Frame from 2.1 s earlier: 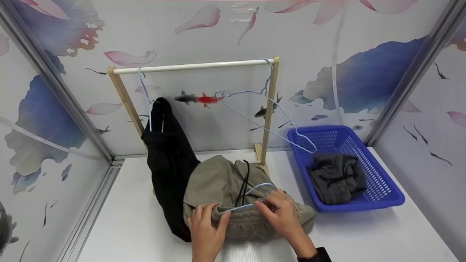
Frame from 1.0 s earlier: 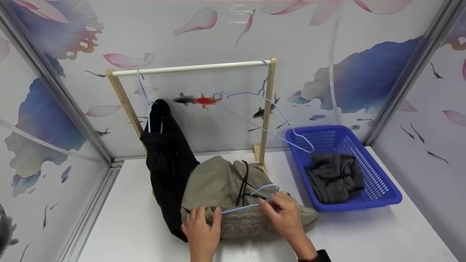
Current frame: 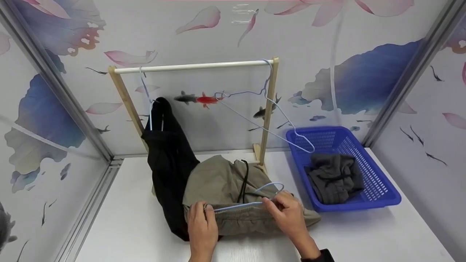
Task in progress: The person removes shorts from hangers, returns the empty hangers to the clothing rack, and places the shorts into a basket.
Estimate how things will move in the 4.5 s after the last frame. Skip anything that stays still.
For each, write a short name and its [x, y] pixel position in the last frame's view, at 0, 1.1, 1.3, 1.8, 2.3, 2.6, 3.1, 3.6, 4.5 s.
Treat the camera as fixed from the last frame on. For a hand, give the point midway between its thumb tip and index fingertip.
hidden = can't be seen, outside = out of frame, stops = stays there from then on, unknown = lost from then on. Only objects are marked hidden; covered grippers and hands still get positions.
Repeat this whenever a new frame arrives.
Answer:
left hand: [214, 204] [208, 203] [208, 202] [206, 198] [203, 198] stops

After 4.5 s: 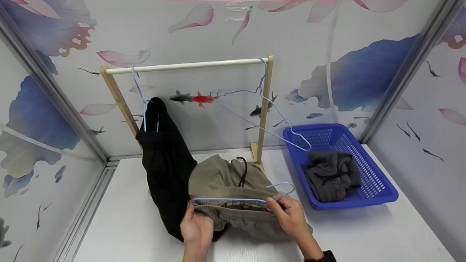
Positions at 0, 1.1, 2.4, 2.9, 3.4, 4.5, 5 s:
left hand: [199, 198] [203, 199] [209, 198] [212, 197] [206, 195] [244, 190] [251, 192]
right hand: [271, 203] [272, 202] [277, 199] [273, 196] [271, 195] [265, 196] [265, 196]

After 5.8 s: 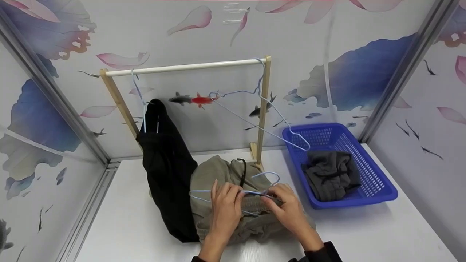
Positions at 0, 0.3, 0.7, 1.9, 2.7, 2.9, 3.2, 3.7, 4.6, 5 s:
light blue wire hanger: [251, 202] [250, 202] [248, 204] [243, 203] [242, 199] [241, 197] [243, 196] [244, 198] [245, 191] [249, 181]
left hand: [248, 192] [247, 193] [244, 194] [236, 192] [231, 189] [230, 188] [231, 187] [234, 187] [227, 189] [226, 195]
right hand: [267, 196] [274, 198] [281, 208] [290, 208] [297, 206] [298, 203] [298, 202] [294, 208] [295, 207] [297, 203]

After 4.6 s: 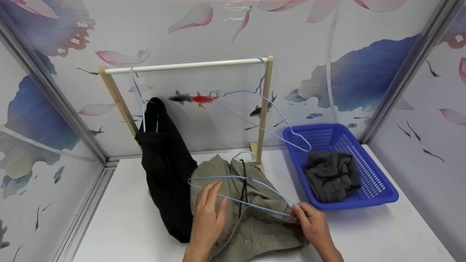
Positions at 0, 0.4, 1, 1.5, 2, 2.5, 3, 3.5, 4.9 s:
light blue wire hanger: [245, 191] [249, 182] [253, 164] [252, 155] [250, 143] [247, 129] [250, 112] [247, 108] [244, 111]
right hand: [296, 208] [297, 204] [298, 190] [298, 183] [299, 172] [298, 157] [301, 143] [296, 137] [287, 146]

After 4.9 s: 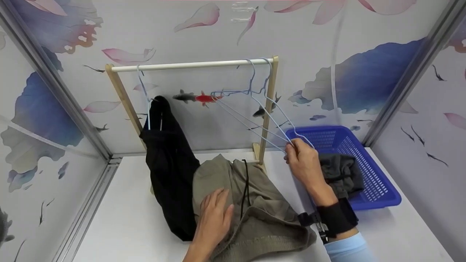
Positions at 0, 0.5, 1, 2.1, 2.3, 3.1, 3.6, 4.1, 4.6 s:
left hand: [234, 196] [232, 199] [231, 201] [230, 208] stops
right hand: [290, 147] [294, 162] [283, 185] [260, 208] [255, 208] [241, 207] [239, 204] [240, 204] [253, 205]

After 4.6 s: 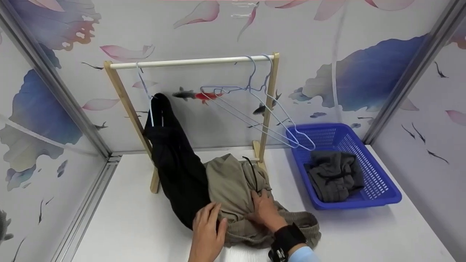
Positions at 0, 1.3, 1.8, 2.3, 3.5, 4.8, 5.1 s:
khaki shorts: [253, 205] [262, 203] [270, 201] [282, 197] [317, 179] [343, 163] [345, 157]
left hand: [228, 209] [231, 208] [237, 207] [241, 206] [240, 207] stops
right hand: [253, 202] [273, 197] [282, 192] [298, 184] [341, 166] [377, 150] [377, 142]

